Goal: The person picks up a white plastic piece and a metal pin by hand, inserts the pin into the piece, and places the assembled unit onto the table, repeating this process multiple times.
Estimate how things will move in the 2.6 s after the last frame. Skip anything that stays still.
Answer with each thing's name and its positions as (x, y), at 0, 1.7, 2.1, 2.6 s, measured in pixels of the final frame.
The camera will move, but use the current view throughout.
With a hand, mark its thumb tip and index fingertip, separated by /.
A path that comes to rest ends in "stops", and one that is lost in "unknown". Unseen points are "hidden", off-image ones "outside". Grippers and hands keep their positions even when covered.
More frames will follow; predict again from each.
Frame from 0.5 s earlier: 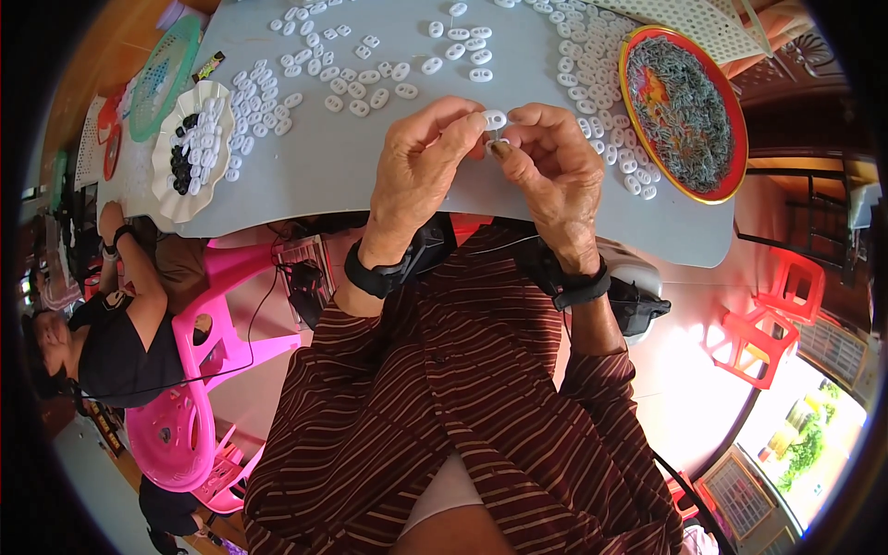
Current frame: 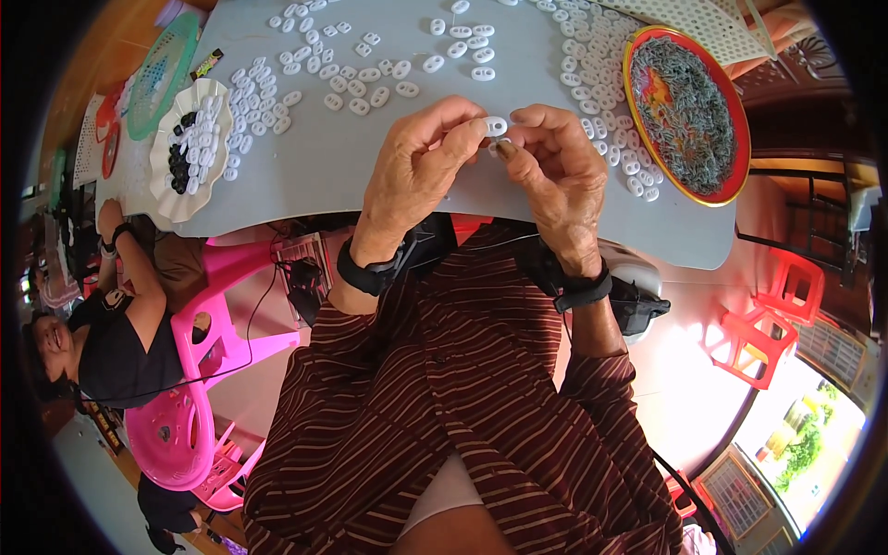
left hand: (484, 122)/(481, 131) (485, 128)/(473, 150) (485, 128)/(474, 151) (490, 126)/(485, 147)
right hand: (503, 150)/(517, 119) (487, 163)/(498, 127) (488, 159)/(496, 123) (504, 157)/(505, 119)

